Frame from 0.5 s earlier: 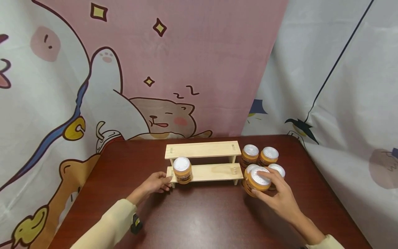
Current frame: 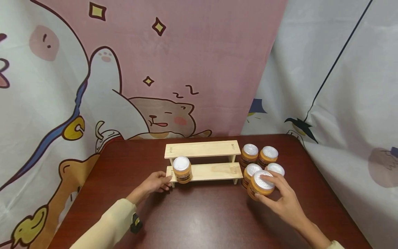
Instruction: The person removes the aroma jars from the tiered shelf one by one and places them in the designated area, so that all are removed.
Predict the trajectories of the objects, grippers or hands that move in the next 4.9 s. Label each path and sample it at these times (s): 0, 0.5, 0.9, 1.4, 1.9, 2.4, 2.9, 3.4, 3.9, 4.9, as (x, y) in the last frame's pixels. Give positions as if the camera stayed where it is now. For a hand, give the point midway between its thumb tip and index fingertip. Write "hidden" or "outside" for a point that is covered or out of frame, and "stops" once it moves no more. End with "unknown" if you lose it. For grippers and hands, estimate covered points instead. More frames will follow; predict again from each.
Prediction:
orange jar with white lid: (261, 185) (258, 191) (256, 195) (254, 197) stops
right hand: (264, 187) (260, 195) (258, 199) (256, 201) stops

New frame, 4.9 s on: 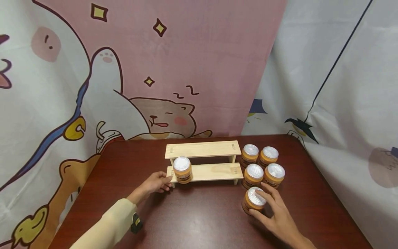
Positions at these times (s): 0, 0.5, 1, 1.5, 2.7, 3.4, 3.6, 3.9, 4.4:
orange jar with white lid: (183, 169) (183, 169) (183, 169) (183, 169) (183, 169) (184, 166) (185, 165) (190, 163) (200, 162)
right hand: (258, 202) (243, 179) (197, 172) (185, 170) (183, 170) (185, 167) (186, 166) (190, 165) (201, 164)

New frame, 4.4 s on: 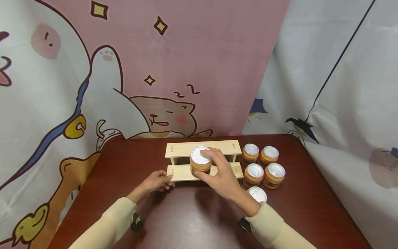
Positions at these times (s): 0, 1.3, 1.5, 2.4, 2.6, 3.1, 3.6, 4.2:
orange jar with white lid: (201, 161) (235, 161) (241, 161) (264, 167) (267, 167) (274, 170) (281, 174) (289, 180)
right hand: (201, 163) (237, 162) (243, 163) (268, 167) (271, 168) (278, 172) (287, 176) (292, 181)

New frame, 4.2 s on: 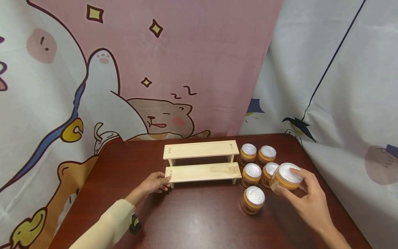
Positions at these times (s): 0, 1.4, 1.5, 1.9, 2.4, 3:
orange jar with white lid: (287, 178) (281, 193) stops
right hand: (289, 180) (285, 194) stops

